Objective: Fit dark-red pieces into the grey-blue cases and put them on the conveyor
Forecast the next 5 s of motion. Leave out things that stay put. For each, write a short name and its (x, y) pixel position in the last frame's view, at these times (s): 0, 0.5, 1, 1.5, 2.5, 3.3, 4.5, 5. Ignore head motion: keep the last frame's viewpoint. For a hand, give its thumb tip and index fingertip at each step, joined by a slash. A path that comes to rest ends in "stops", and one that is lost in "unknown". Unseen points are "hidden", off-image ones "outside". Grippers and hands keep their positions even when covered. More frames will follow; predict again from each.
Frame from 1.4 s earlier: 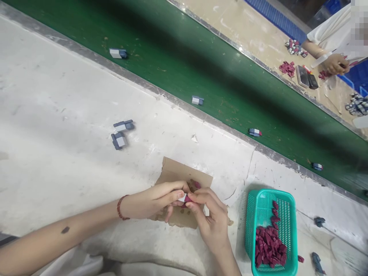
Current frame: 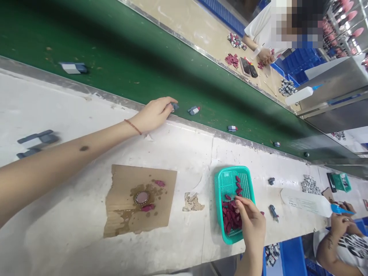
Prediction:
grey-blue case: (174, 107) (129, 191) (94, 194) (81, 166) (102, 183) (116, 189) (147, 98) (147, 98)
grey-blue case: (74, 68) (74, 68) (74, 68) (74, 68) (74, 68) (74, 68) (200, 113) (147, 123)
dark-red piece: (236, 202) (163, 196) (142, 187) (125, 197) (143, 186) (137, 189) (157, 102) (157, 102)
dark-red piece: hidden hidden hidden hidden hidden hidden (233, 192) (172, 193)
left hand: (171, 105)/(177, 105) (172, 193)/(165, 200) (154, 188)/(149, 199) (122, 171)/(123, 171) (133, 186)/(138, 189) (140, 193)/(145, 196) (203, 119)/(208, 112) (186, 124)/(186, 127)
right hand: (237, 200)/(234, 198) (173, 194)/(169, 198) (154, 196)/(142, 182) (144, 196)/(132, 196) (156, 189)/(154, 187) (148, 191)/(145, 191) (233, 192)/(230, 190) (171, 189)/(173, 193)

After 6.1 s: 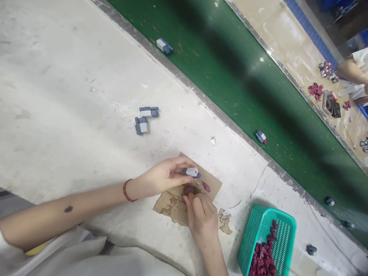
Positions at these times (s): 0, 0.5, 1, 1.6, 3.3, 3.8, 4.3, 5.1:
grey-blue case: (192, 172) (196, 191) (197, 196) (219, 214) outside stops
grey-blue case: (164, 47) (164, 47) (164, 47) (164, 47) (221, 160) (197, 174) (195, 174) (197, 188)
dark-red piece: (202, 198) (209, 197) (206, 198) (213, 209) (299, 142) stops
dark-red piece: hidden hidden hidden hidden (241, 217) (204, 197) stops
left hand: (194, 180)/(195, 171) (194, 191)/(198, 191) (196, 197)/(196, 199) (196, 203)/(199, 205) (231, 148)/(220, 152) (202, 181)/(201, 172) (199, 180)/(193, 171) (191, 187)/(205, 181)
right hand: (189, 197)/(184, 200) (217, 195)/(212, 202) (211, 194)/(206, 199) (207, 205)/(200, 203) (250, 223)/(237, 220) (212, 196)/(208, 206) (194, 193)/(187, 208) (216, 190)/(213, 206)

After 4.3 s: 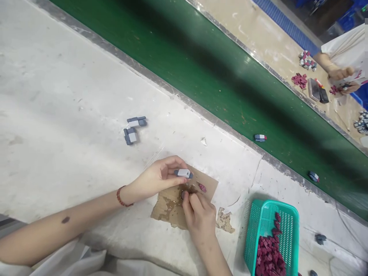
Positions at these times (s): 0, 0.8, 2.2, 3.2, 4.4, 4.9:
grey-blue case: (183, 173) (187, 188) (198, 200) (205, 93) (272, 139) (272, 139)
grey-blue case: hidden hidden hidden hidden (149, 29) (206, 154)
dark-red piece: (201, 197) (200, 199) (207, 199) (211, 96) (278, 142) (278, 142)
left hand: (189, 179)/(184, 171) (183, 187)/(197, 180) (196, 212)/(191, 201) (215, 93)/(209, 93) (155, 34)/(156, 43) (198, 156)/(197, 148)
right hand: (188, 193)/(183, 209) (207, 187)/(207, 203) (198, 199)/(192, 196) (263, 234)/(255, 225) unknown

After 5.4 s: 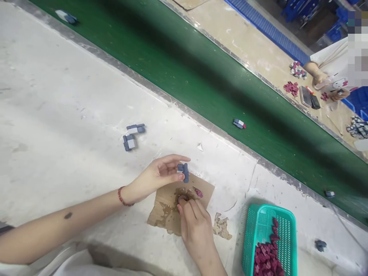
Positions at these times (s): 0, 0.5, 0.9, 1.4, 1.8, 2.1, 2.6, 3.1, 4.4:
grey-blue case: (183, 172) (182, 178) (185, 195) (184, 198) (186, 201) (210, 165) (304, 166) stops
grey-blue case: (136, 129) (136, 129) (136, 129) (136, 129) (136, 129) (136, 129) hidden hidden (178, 178)
dark-red piece: (181, 200) (182, 200) (200, 201) (192, 202) (197, 213) (233, 181) (247, 122) stops
left hand: (188, 177)/(190, 162) (188, 186)/(193, 176) (186, 198)/(193, 195) (187, 206)/(192, 199) (191, 212)/(191, 205) (218, 172)/(219, 169) (212, 120)/(213, 112) unknown
right hand: (184, 204)/(176, 203) (186, 202)/(178, 208) (206, 200)/(198, 199) (195, 198)/(188, 199) (196, 202)/(190, 203) (244, 230)/(235, 218) (257, 251)/(252, 250) (259, 235)/(255, 232) (183, 196)/(178, 207)

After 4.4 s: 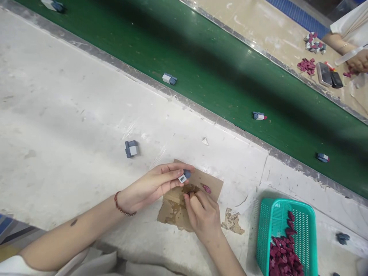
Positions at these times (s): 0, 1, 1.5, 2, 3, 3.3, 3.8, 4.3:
grey-blue case: (184, 176) (190, 196) (193, 201) (197, 106) (230, 115) stops
grey-blue case: (170, 79) (170, 79) (170, 79) (170, 79) (237, 139) (214, 174) (182, 170) (180, 168)
dark-red piece: hidden (200, 199) (207, 207) (208, 109) (238, 117) stops
dark-red piece: hidden hidden hidden hidden hidden (275, 234) (194, 201) hidden
left hand: (188, 173)/(192, 168) (197, 204)/(199, 191) (199, 207)/(199, 197) (207, 108)/(199, 101) (231, 130)/(231, 138) (213, 173)/(210, 172) (193, 175)/(187, 166) (189, 182)/(192, 162)
right hand: (190, 195)/(187, 206) (206, 194)/(201, 204) (207, 203)/(196, 209) (285, 247)/(278, 241) (285, 247)/(279, 243) (275, 239)/(269, 226) (195, 197)/(195, 209) (189, 194)/(187, 209)

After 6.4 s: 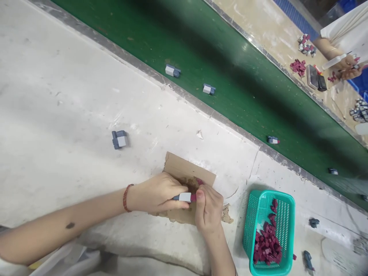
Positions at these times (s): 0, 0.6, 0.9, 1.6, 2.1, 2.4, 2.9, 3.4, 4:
grey-blue case: (183, 197) (227, 146) (256, 115) (286, 134) stops
grey-blue case: (209, 90) (209, 90) (206, 104) (199, 132) (193, 129) stops
grey-blue case: (173, 71) (173, 71) (173, 71) (173, 71) (223, 113) (250, 135) (166, 178) (175, 168) (182, 172)
dark-red piece: (194, 197) (238, 147) (263, 116) (289, 129) stops
dark-red piece: hidden hidden hidden hidden hidden (276, 243) (188, 195) (182, 190) hidden
left hand: (191, 206)/(177, 203) (225, 149)/(226, 141) (245, 118)/(250, 107) (206, 134)/(203, 128) (251, 129)/(254, 130) (249, 139)/(247, 131) (191, 171)/(184, 169) (181, 165)/(180, 164) (184, 178)/(183, 169)
right hand: (202, 191)/(192, 206) (246, 199)/(231, 203) (280, 232)/(262, 230) (262, 236)/(255, 230) (268, 238)/(260, 239) (286, 246)/(272, 238) (190, 195)/(185, 202) (184, 188)/(182, 199) (185, 188)/(180, 200)

